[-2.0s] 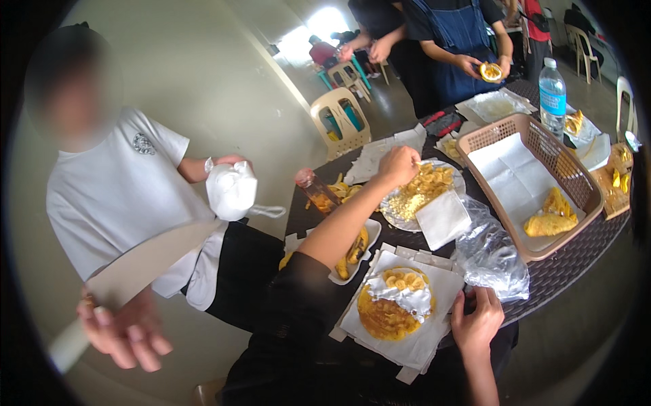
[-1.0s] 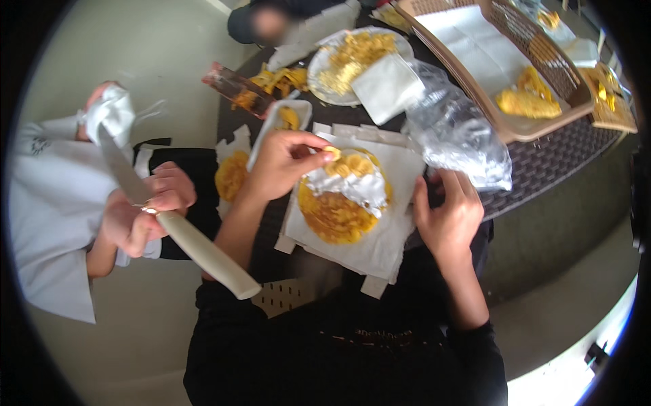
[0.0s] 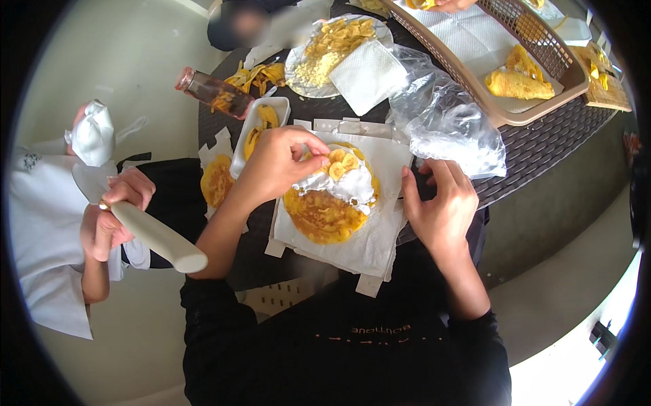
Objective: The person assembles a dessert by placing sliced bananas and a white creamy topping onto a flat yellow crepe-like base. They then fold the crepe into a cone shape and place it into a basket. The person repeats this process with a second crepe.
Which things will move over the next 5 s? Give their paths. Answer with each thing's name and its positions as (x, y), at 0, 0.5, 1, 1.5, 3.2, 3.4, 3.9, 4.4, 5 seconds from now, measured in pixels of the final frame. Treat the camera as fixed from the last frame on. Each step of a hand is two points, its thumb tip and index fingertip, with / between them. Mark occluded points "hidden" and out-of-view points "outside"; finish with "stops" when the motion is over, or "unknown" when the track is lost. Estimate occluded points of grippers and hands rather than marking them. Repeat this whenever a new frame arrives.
large knife with cream handle: (110, 205) (110, 205) (190, 217) (237, 170) (271, 150) (271, 148) (272, 122) (285, 107) (285, 123)
left hand: (322, 160)/(322, 154) (264, 194)/(265, 186) (253, 218)/(244, 191) (243, 197)/(240, 189) (164, 129)/(154, 107) (166, 129)/(155, 106) (161, 162)/(142, 142) (236, 159)/(224, 135) (233, 162)/(223, 140)
right hand: (408, 174)/(422, 169) (274, 276)/(269, 228) (218, 260)/(232, 245) (297, 191)/(302, 182) (312, 167)/(311, 141) (309, 165)/(310, 144) (306, 157)/(305, 134) (312, 139)/(314, 114) (310, 139)/(301, 114)

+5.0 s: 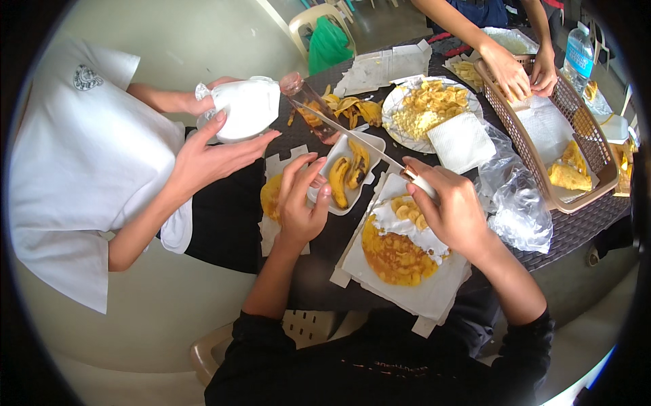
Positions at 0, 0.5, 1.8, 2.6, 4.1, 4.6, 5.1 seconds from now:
large knife with cream handle: (397, 166) (391, 162) (375, 152) (368, 145) (362, 138) (411, 136) (505, 160)
right hand: (413, 187)/(411, 162) (407, 185)/(400, 154) (395, 175)/(385, 146) (387, 169)/(380, 139) (381, 164)/(373, 131) (426, 163)/(427, 138) (513, 199)/(523, 177)

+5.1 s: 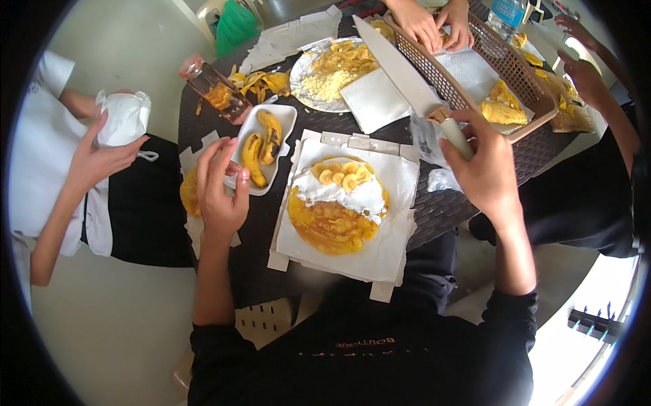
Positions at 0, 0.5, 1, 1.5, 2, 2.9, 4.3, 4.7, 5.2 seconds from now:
large knife with cream handle: (429, 105) (449, 116) (444, 118) stops
left hand: (238, 169)/(232, 141) (292, 191)/(288, 162) (294, 191)/(290, 162) (274, 183)/(275, 156) (262, 189)/(265, 174) (354, 248)/(358, 236) (354, 251)/(358, 238) stops
right hand: (446, 141)/(452, 117) (465, 140)/(469, 118) (461, 143)/(464, 122) (435, 169)/(438, 147) (400, 189)/(402, 177) (403, 188)/(406, 178) stops

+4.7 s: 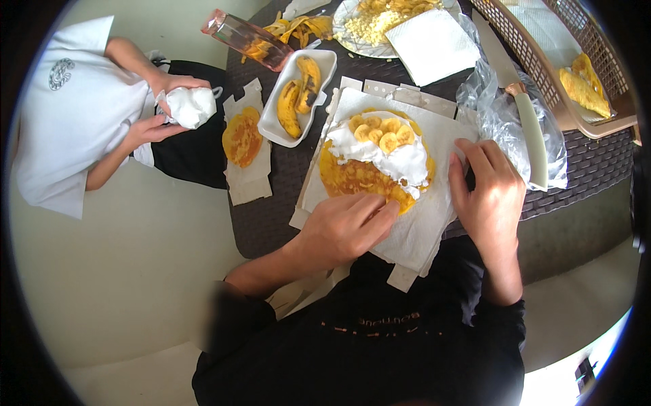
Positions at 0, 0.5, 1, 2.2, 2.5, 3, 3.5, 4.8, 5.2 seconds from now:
left hand: (386, 220)/(390, 209) (385, 223)/(392, 207) (386, 222)/(392, 209) (385, 219)/(390, 211) (382, 220)/(389, 211) (385, 219)/(388, 208) (388, 213)/(399, 200) (382, 195)/(380, 183) (383, 200)/(381, 185)
right hand: (460, 157)/(462, 145) (458, 159)/(462, 148) (462, 159)/(462, 146) (460, 159)/(462, 147) (459, 159)/(463, 148) (456, 159)/(462, 152) (454, 158)/(460, 152) (410, 222)/(414, 192) (413, 218)/(407, 190)

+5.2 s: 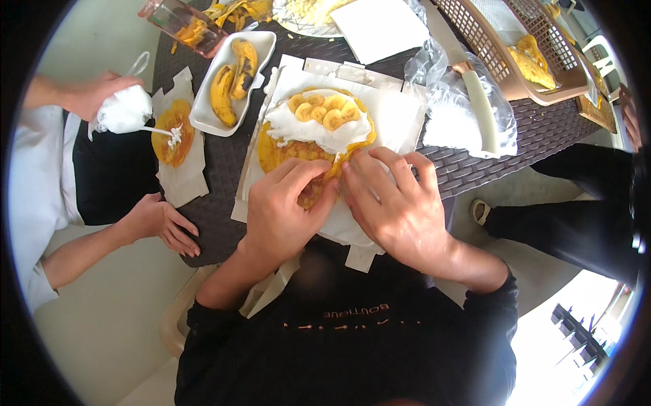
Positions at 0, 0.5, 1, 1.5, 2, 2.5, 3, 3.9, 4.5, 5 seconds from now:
left hand: (330, 182)/(326, 166) (326, 202)/(323, 164) (315, 193)/(316, 164) (316, 190)/(312, 170) (308, 192)/(316, 177) (333, 219)/(325, 176) (278, 188)/(269, 162) (272, 165)/(251, 130) (283, 164)/(260, 125) (294, 170)/(286, 136)
right hand: (362, 196)/(355, 168) (353, 191)/(346, 164) (345, 189)/(340, 160) (340, 189)/(335, 159) (348, 192)/(338, 162) (353, 195)/(339, 163) (353, 195)/(338, 164) (322, 195)/(331, 166) stops

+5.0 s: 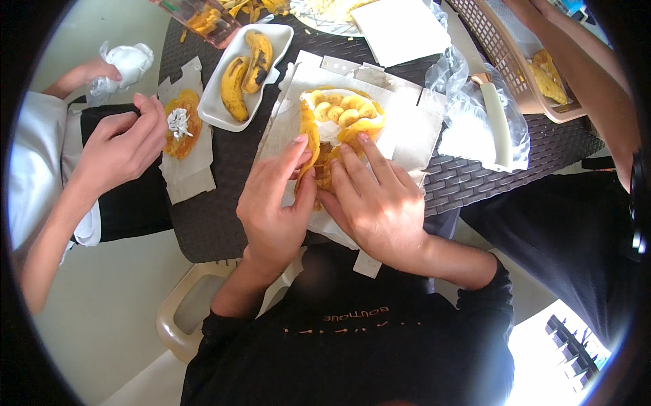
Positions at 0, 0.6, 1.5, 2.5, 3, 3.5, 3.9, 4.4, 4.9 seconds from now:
left hand: (306, 169)/(301, 135) (315, 177)/(324, 142) (309, 189)/(326, 160) (305, 178)/(306, 151) (319, 186)/(328, 163) (324, 196)/(335, 169) (327, 199)/(341, 175) (325, 201)/(333, 173) (327, 204)/(329, 189)
right hand: (332, 191)/(340, 164) (338, 191)/(342, 163) (340, 195)/(347, 173) (340, 191)/(346, 172) (341, 190)/(348, 169) (343, 194)/(351, 177) (349, 200)/(359, 186) (368, 200)/(351, 168) (363, 201)/(347, 173)

